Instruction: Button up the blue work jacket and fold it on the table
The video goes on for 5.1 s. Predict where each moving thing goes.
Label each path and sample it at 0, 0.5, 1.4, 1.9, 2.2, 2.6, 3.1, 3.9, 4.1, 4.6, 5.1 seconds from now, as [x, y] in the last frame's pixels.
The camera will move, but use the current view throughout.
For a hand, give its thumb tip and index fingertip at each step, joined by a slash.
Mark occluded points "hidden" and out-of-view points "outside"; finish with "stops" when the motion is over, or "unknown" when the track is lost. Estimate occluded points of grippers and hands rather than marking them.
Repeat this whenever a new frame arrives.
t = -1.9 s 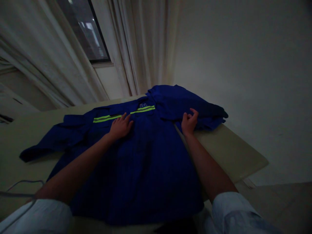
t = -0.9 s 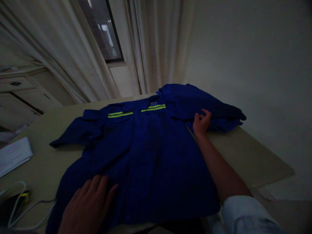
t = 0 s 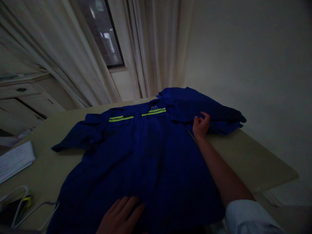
blue work jacket with neon stripes: [137, 151] [136, 150] [135, 149] [135, 149] [134, 148] [134, 149] [137, 151] [147, 153] [146, 153] [148, 150] [149, 150]
right hand: [196, 117]/[201, 113] [196, 117]/[200, 113] [196, 117]/[199, 113] [196, 117]/[198, 114] [195, 117]/[197, 114] [195, 117]/[197, 114] [196, 117]/[198, 114] [166, 119]/[166, 114] [139, 125]/[137, 121] [136, 118]/[136, 114] [140, 117]/[137, 113]

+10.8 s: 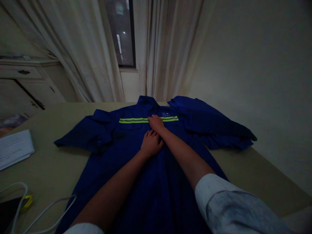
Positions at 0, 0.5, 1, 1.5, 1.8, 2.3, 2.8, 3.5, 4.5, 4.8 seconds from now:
left hand: [163, 139]/[162, 135] [163, 140]/[162, 135] [163, 139]/[162, 136] [163, 140]/[162, 136] [163, 140]/[162, 136] [163, 140]/[162, 135] [163, 140]/[162, 136] [163, 139]/[162, 135] [149, 129]/[149, 124] [147, 125]/[149, 123]
right hand: [151, 120]/[149, 120] [151, 121]/[148, 119] [150, 121]/[147, 120] [150, 121]/[148, 121] [150, 119]/[149, 120] [151, 118]/[150, 119] [151, 119]/[150, 120] [150, 119]/[150, 118] [154, 124]/[150, 123] [155, 126]/[151, 124]

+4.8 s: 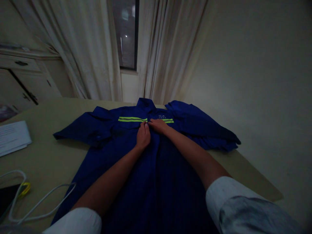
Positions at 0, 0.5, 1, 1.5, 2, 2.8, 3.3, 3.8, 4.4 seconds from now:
blue work jacket with neon stripes: [153, 156] [151, 157] [151, 156] [156, 154] [163, 164] [162, 169] [162, 172] [163, 176] [164, 175]
left hand: [146, 124]/[147, 122] [147, 126]/[150, 128] [149, 125]/[151, 129] [153, 134]/[153, 128] [166, 163]/[166, 157] outside outside outside outside/[162, 232]
right hand: [152, 126]/[148, 124] [153, 131]/[148, 130] [154, 137]/[149, 138] [164, 207]/[162, 211] outside outside outside outside outside

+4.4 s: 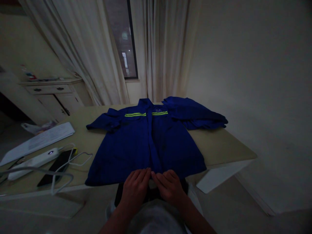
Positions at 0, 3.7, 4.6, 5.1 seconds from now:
blue work jacket with neon stripes: [150, 138] [144, 135] [147, 136] [149, 138]
left hand: [144, 177]/[151, 170] [146, 121]/[146, 118] [143, 122]/[146, 117] [147, 201]/[147, 201]
right hand: [158, 179]/[151, 173] [145, 108]/[147, 108] [142, 170]/[151, 164] [160, 166]/[155, 166]

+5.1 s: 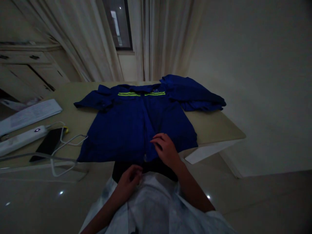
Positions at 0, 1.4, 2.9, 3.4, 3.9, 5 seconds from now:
left hand: [142, 172]/[142, 172] [144, 155]/[142, 158] [145, 153]/[142, 161] stops
right hand: [155, 145]/[150, 144] [151, 157]/[148, 154] [150, 155]/[148, 146] [150, 157]/[149, 153] [149, 157]/[148, 158] [147, 158]/[145, 158]

